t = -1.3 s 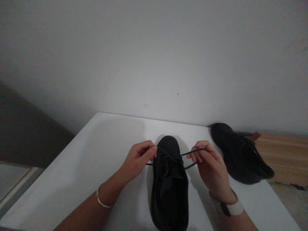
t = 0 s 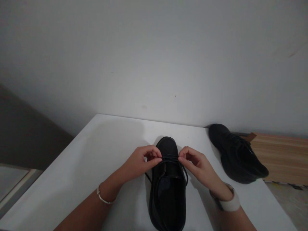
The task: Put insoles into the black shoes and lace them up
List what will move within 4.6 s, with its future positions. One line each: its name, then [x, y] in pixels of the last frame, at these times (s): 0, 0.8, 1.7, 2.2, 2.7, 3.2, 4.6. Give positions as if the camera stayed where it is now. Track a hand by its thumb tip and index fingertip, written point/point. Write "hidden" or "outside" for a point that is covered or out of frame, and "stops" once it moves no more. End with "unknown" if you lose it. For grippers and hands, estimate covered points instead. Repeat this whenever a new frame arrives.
black shoelace: [169, 158] [169, 157] [170, 158] [169, 157] [168, 156] [165, 153] [172, 153]
left hand: [162, 159]/[161, 160] [157, 158]/[159, 160] [158, 158]/[159, 159] [157, 160]/[160, 158] [151, 149]/[151, 146] [142, 136]/[138, 144] [134, 135]/[130, 143]
right hand: [178, 157]/[180, 161] [179, 157]/[181, 161] [180, 159]/[182, 163] [181, 156]/[182, 157] [181, 162]/[182, 162] [186, 151]/[188, 152] [220, 142]/[221, 141]

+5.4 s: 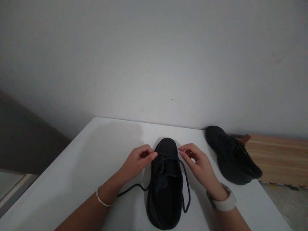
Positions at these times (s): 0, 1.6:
left hand: [158, 153]/[153, 162] [174, 154]/[171, 160]
right hand: [180, 151]/[179, 152] [183, 155]/[172, 160]

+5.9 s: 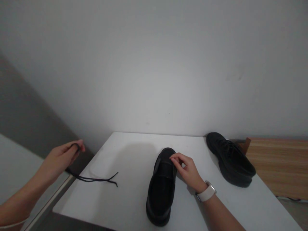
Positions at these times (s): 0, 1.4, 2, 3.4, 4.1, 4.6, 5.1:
black leather shoe: [162, 186] [162, 187] [162, 186] [166, 176] [166, 174] [153, 189] [154, 187]
gray insole: hidden [160, 180] [160, 180] [161, 171] [150, 172] [138, 172] [100, 147]
right hand: [172, 159]/[170, 160] [173, 157]/[170, 159] [173, 155]/[171, 151] [172, 156]/[171, 152] [171, 157]/[170, 153] [168, 159]/[168, 155] [168, 159]/[167, 155]

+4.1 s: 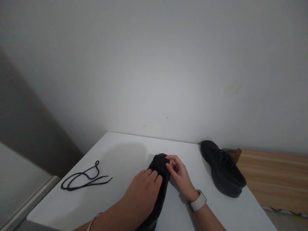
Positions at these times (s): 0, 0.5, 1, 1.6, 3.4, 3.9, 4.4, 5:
black leather shoe: [159, 181] [145, 196] [146, 194] [145, 195] [89, 147] stops
gray insole: [144, 178] [133, 179] [91, 148] [88, 176] [80, 182] stops
black leather shoe: [223, 169] [223, 169] [223, 169] [223, 169] [223, 169] [223, 169] [223, 169] [211, 173]
left hand: [154, 187]/[159, 187] [114, 170]/[116, 170] [65, 190]/[72, 177] [95, 183]/[99, 166] [79, 139]/[81, 139] [89, 137]/[84, 144] [84, 129]/[84, 127] [146, 153]/[151, 155]
right hand: [166, 163]/[165, 159] [163, 165]/[163, 161] [163, 165]/[162, 161] [163, 165]/[163, 161] [171, 161]/[166, 161] [171, 161]/[166, 161] [192, 163]/[189, 161] [209, 179]/[212, 177]

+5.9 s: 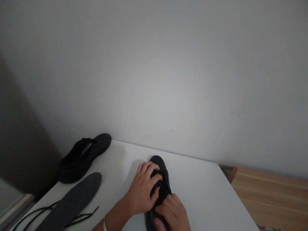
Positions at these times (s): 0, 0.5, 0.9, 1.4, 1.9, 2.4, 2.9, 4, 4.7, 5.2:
black shoelace: [164, 175] [164, 175] [165, 179] stops
left hand: [155, 187]/[162, 182] [155, 185]/[161, 185] [158, 185]/[162, 184] [160, 186]/[163, 181] [161, 186]/[164, 179] [159, 187]/[164, 182] [161, 187]/[164, 182] [160, 185]/[164, 183] [163, 188]/[164, 187] [162, 191]/[157, 193]
right hand: [155, 217]/[154, 214] [176, 183]/[172, 178] [170, 186]/[168, 184] [169, 183]/[168, 186] [169, 184]/[167, 187] [168, 184]/[167, 186] [171, 183]/[169, 186] [175, 186]/[172, 188] [168, 186]/[164, 183] [172, 184]/[170, 185]

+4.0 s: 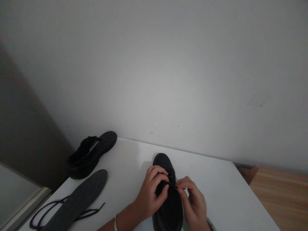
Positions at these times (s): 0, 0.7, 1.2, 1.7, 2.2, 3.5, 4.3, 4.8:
black shoelace: [172, 183] [172, 182] [170, 182] [169, 180] [168, 179] [167, 176] stops
left hand: [165, 185]/[170, 184] [168, 189]/[169, 188] [167, 193]/[162, 195] [158, 170]/[156, 179] [162, 179]/[160, 183] [157, 169]/[156, 173] [159, 175]/[157, 176] [143, 159]/[142, 163]
right hand: [182, 188]/[179, 190] [174, 188]/[170, 184] [179, 185]/[176, 186] [198, 181]/[184, 180] [174, 180]/[174, 184] [179, 176]/[176, 174] [178, 177]/[177, 182] [206, 172]/[196, 165]

